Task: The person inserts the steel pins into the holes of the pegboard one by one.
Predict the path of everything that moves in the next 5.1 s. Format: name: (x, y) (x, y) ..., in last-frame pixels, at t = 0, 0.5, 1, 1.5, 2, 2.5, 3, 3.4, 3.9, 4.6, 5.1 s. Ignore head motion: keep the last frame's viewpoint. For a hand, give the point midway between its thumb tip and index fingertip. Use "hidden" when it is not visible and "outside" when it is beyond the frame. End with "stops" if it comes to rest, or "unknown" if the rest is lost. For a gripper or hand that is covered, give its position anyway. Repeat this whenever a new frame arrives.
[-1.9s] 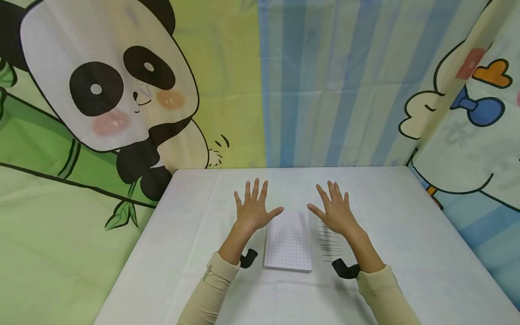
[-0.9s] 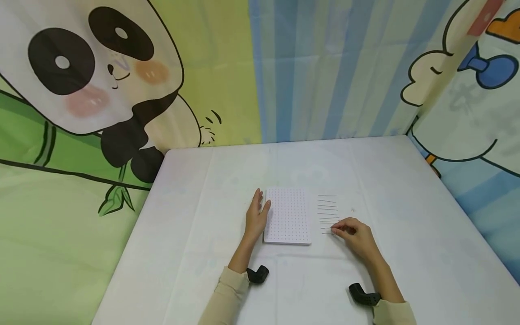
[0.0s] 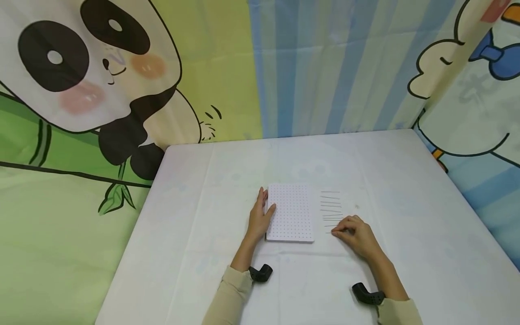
thin steel pin: (331, 232) (334, 224) (338, 220) (327, 217) (299, 212) stops
right hand: (333, 234) (335, 226) (338, 222) (328, 216) (301, 211) (297, 212) (297, 213) (297, 213) (299, 213) (334, 217) (331, 227)

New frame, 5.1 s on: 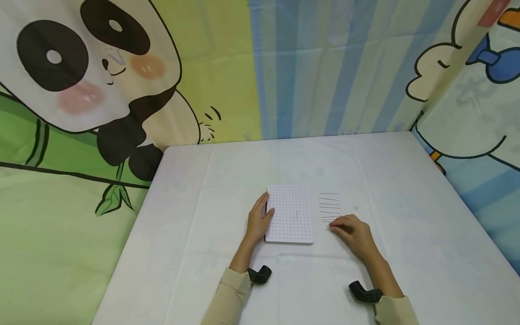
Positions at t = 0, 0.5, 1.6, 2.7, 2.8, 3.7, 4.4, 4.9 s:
thin steel pin: (330, 226) (331, 227) (327, 222) (297, 210) stops
right hand: (330, 228) (333, 230) (328, 224) (298, 207) stops

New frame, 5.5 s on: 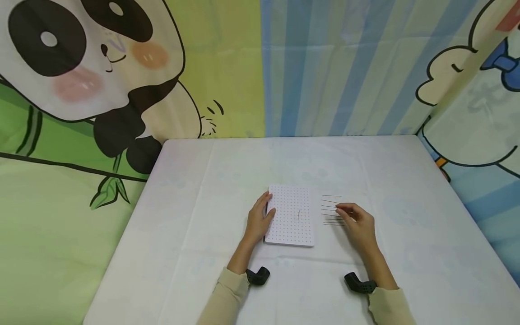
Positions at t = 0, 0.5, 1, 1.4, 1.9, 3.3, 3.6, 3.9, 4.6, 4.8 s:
thin steel pin: (331, 224) (331, 224) (331, 223) (331, 225) (331, 227) (333, 230) (332, 230) (333, 226) (318, 210) (309, 207)
right hand: (335, 210) (333, 225) (331, 227) (331, 228) (331, 229) (330, 232) (331, 231) (332, 227) (320, 207) (311, 204)

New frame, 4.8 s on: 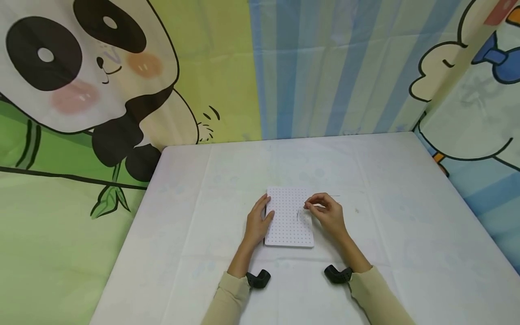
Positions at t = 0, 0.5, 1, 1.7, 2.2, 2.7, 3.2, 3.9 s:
right hand: (308, 205) (297, 208) (296, 210) (297, 210) (304, 208) (324, 208) (332, 219) (329, 223)

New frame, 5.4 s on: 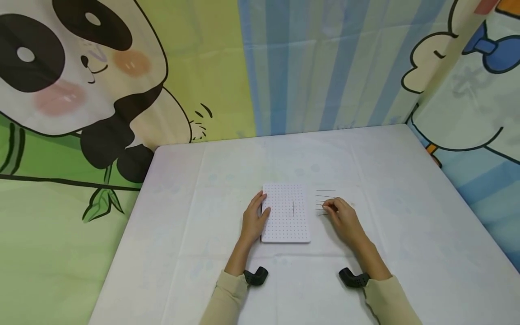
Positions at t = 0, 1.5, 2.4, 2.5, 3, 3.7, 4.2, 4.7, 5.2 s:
thin steel pin: (323, 208) (292, 203) stops
right hand: (323, 208) (292, 200) (292, 203) (292, 203) (311, 199) (328, 212) (328, 214) (325, 217) (324, 219)

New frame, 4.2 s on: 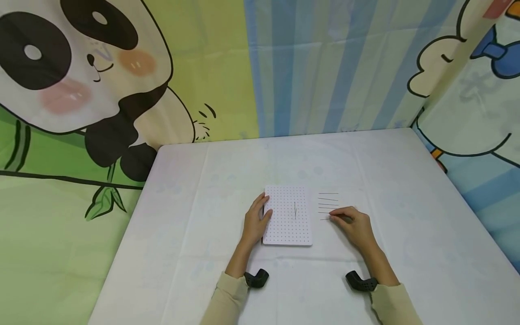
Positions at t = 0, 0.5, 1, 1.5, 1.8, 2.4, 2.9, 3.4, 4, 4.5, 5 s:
thin steel pin: (327, 219) (327, 220) (327, 221) (327, 221) (327, 222) (332, 211) (311, 201) (294, 200) stops
right hand: (330, 217) (328, 220) (327, 222) (327, 224) (327, 224) (332, 210) (316, 196) (295, 198) stops

